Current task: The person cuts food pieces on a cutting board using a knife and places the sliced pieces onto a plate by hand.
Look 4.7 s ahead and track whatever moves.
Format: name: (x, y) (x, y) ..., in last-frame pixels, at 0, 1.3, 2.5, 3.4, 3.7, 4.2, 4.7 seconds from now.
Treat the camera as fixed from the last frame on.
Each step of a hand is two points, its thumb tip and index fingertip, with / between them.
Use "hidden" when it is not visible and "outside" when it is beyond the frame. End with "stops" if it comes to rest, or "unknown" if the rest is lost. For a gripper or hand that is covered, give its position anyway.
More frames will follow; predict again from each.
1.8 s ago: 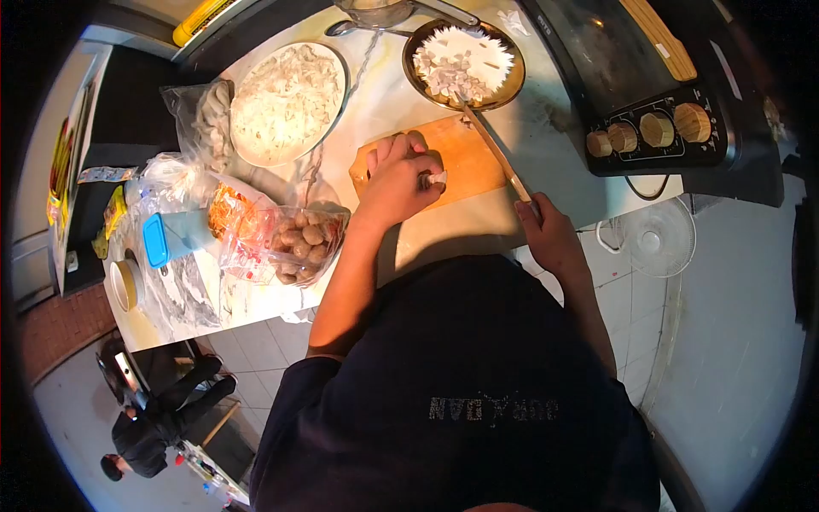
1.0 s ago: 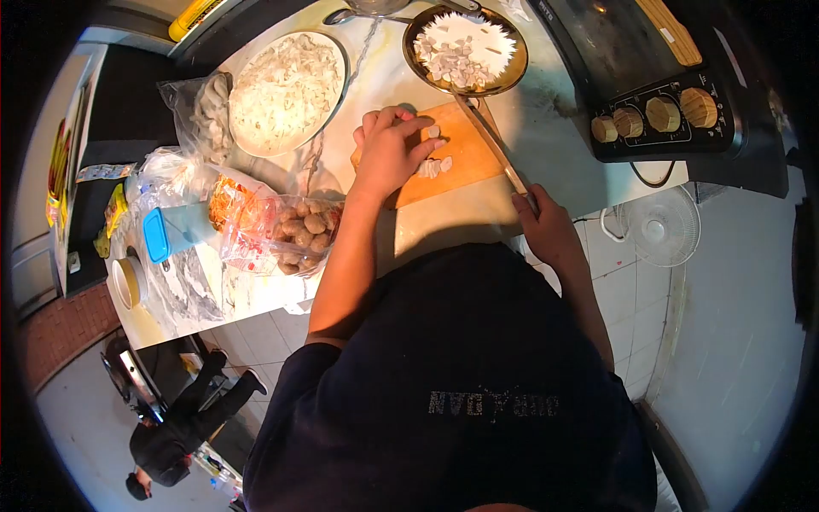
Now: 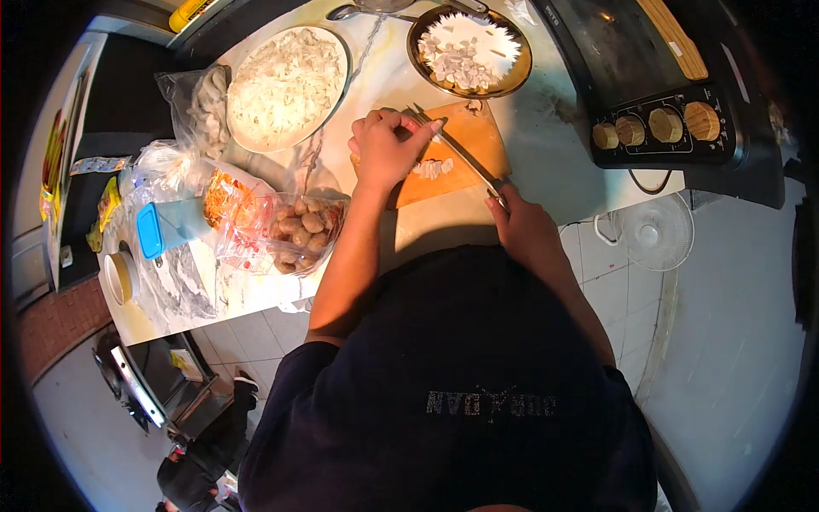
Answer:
long kitchen knife: (462, 156) (483, 143) (520, 149) (506, 153) (498, 152) (471, 151) (465, 150)
pale meatball slice: (447, 166) (447, 166) (447, 166) (448, 165) (439, 133) stops
left hand: (436, 127)/(414, 130) (435, 142)/(426, 123) (453, 69)/(436, 55) (436, 170)/(432, 154) (439, 146)/(429, 126) (426, 135)/(415, 125) (441, 123)/(416, 126)
right hand: (490, 198)/(502, 197) (507, 196)/(518, 195) (535, 188)/(544, 197) (525, 195)/(533, 196) (519, 198)/(526, 198) (499, 198)/(507, 197) (497, 196)/(512, 196)

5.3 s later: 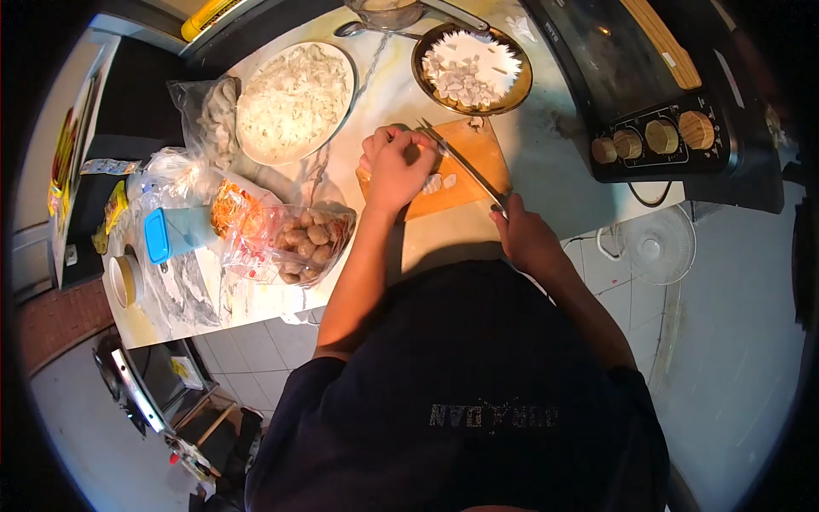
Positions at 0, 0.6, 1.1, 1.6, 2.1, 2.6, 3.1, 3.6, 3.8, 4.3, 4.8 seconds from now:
long kitchen knife: (466, 166) (493, 164) (511, 162) (512, 164) (521, 166) (508, 164) (480, 171) (471, 175) (468, 174) (472, 177) (489, 164)
pale meatball slice: (449, 180) (449, 180) (449, 180) (449, 180) (449, 180) (449, 180) (448, 158) (444, 158) (447, 157) stops
left hand: (434, 143)/(421, 139) (441, 152)/(432, 135) (447, 152)/(438, 141) (444, 144)/(435, 143) (442, 69)/(429, 65) (448, 188)/(446, 172) (440, 158)/(430, 151) (436, 160)/(430, 156) (436, 159)/(431, 154) (438, 159)/(432, 153) (444, 164)/(436, 154)
right hand: (495, 209)/(512, 210) (514, 210)/(522, 212) (525, 204)/(535, 211) (526, 207)/(535, 215) (535, 207)/(543, 218) (525, 207)/(532, 210) (507, 220)/(517, 220) (500, 222)/(512, 221) (499, 224)/(515, 222) (504, 227)/(520, 227) (509, 211)/(520, 210)

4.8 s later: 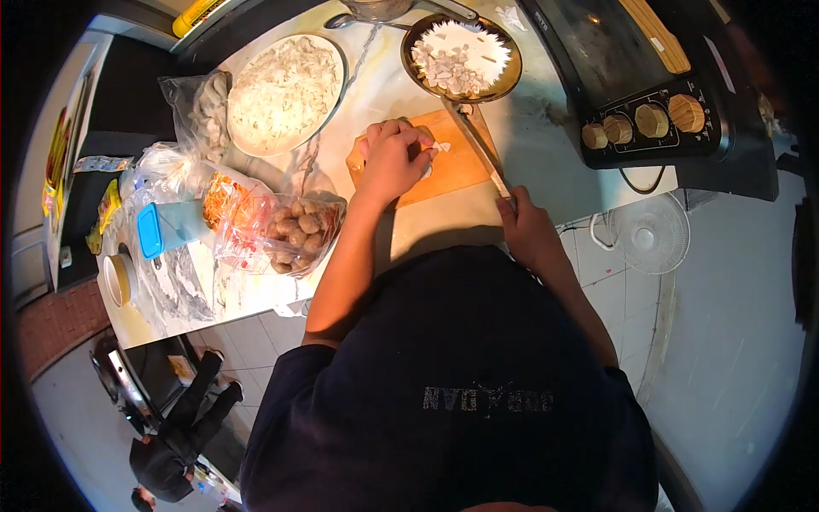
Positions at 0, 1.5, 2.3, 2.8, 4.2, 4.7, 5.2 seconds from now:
long kitchen knife: (479, 150) (497, 152) (526, 162) (515, 161) (483, 162) (466, 163) (465, 165)
pale meatball slice: hidden hidden (426, 168) (426, 168) (445, 150) stops
left hand: (434, 151)/(425, 141) (438, 149)/(429, 137) (443, 68)/(434, 59) (413, 135)/(409, 121) (446, 157)/(437, 146) (435, 161)/(434, 151) (436, 162)/(435, 156)
right hand: (500, 196)/(511, 196) (517, 195)/(527, 200) (544, 221)/(549, 228) (540, 209)/(543, 213) (505, 216)/(513, 225) (501, 204)/(505, 212) (498, 207)/(503, 213)

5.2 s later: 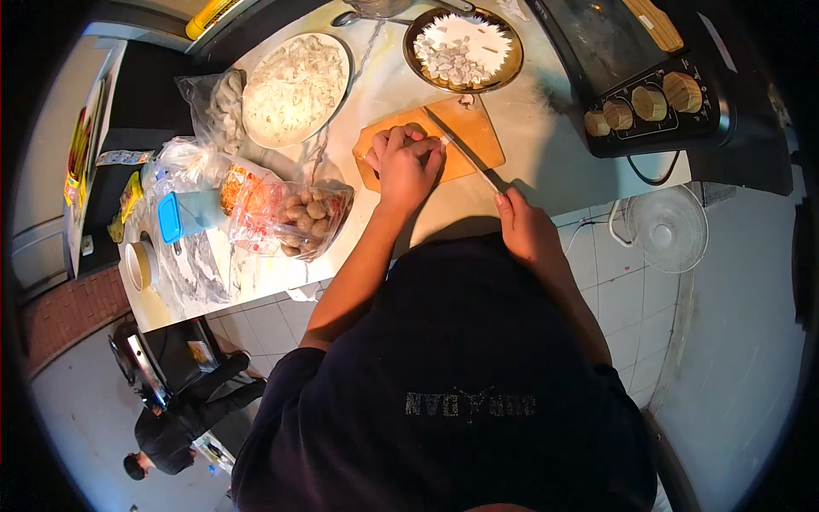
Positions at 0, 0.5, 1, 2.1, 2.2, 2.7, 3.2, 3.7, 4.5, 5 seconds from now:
long kitchen knife: (466, 154) (465, 155) (466, 154) (501, 137) (503, 136) (502, 134) (509, 140) (513, 138) (497, 134) (473, 142)
pale meatball slice: hidden hidden hidden hidden hidden hidden hidden (424, 159) (432, 140) (436, 136)
left hand: (437, 151)/(437, 145) (438, 151)/(437, 145) (437, 152)/(436, 146) (451, 139)/(444, 129) (451, 140)/(444, 129) (441, 143)/(433, 130) (440, 142)/(436, 129) (443, 65)/(426, 47) (429, 147)/(424, 140) (432, 143)/(424, 135)
right hand: (498, 194)/(506, 201) (495, 196)/(507, 203) (495, 197)/(508, 202) (522, 179)/(525, 193) (523, 178)/(525, 194) (526, 177)/(528, 190) (529, 178)/(531, 191) (535, 180)/(537, 193) (524, 174)/(525, 186) (502, 185)/(506, 193)

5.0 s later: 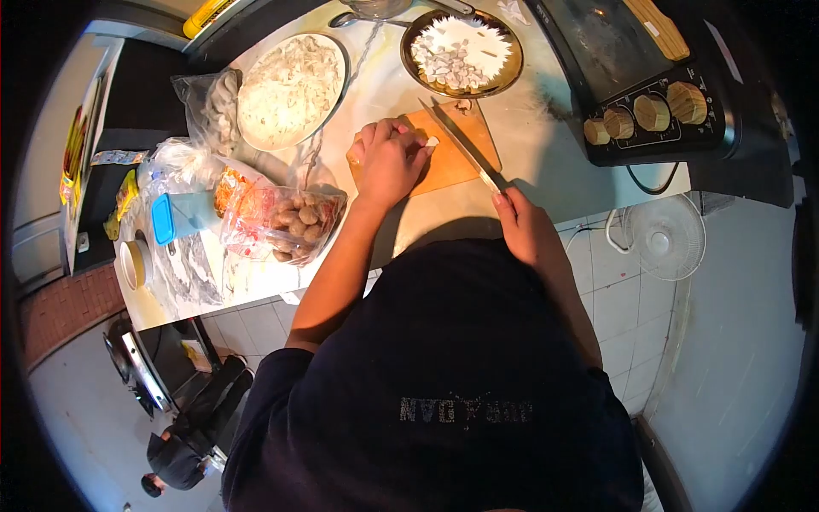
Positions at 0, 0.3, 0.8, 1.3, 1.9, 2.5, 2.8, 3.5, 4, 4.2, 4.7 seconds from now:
long kitchen knife: (468, 148) (457, 156) (453, 156) (454, 156) (459, 161) (487, 149) (489, 150) (494, 148) (508, 145) (508, 146) (499, 141)
pale meatball slice: (431, 142) (432, 142) (431, 141) (431, 142) (427, 145) (441, 146) (445, 144) (447, 144) (439, 68) hidden hidden
left hand: (427, 149)/(419, 141) (428, 149)/(421, 141) (428, 147)/(421, 141) (428, 147)/(422, 142) (425, 148)/(419, 142) (439, 150)/(431, 140) (442, 148)/(436, 139) (446, 146)/(440, 136) (442, 73)/(430, 60) (439, 62)/(421, 44) (407, 174)/(403, 155)
right hand: (497, 194)/(501, 201) (490, 199)/(495, 203) (487, 197)/(496, 201) (487, 196)/(501, 200) (488, 202)/(504, 204) (504, 190)/(513, 196) (505, 190)/(513, 194) (512, 190)/(518, 196) (523, 190)/(528, 195) (526, 189)/(530, 196) (517, 182)/(522, 192)

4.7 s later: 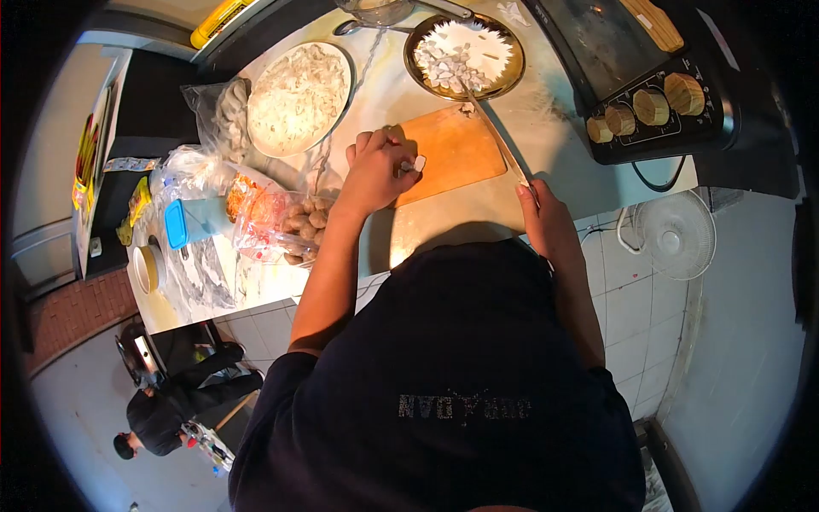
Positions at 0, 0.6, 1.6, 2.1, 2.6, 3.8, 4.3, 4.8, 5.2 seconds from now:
long kitchen knife: (503, 142) (468, 155) (453, 164) (458, 167) (482, 153) (512, 145) (497, 141) (504, 144) (500, 153)
pale meatball slice: (418, 163) (427, 153) (433, 148) (429, 148) (436, 149) hidden hidden hidden hidden
left hand: (414, 177)/(410, 158) (428, 160)/(422, 146) (428, 155)/(423, 149) (422, 153)/(419, 147) (436, 154)/(426, 145) (439, 70)/(424, 57) (412, 171)/(396, 166) (419, 142)/(411, 139) (439, 155)/(432, 134)
right hand: (522, 183)/(527, 192) (496, 201)/(503, 201) (481, 206)/(501, 206) (485, 207)/(508, 206) (501, 197)/(514, 201) (527, 186)/(535, 194) (516, 183)/(526, 193) stops

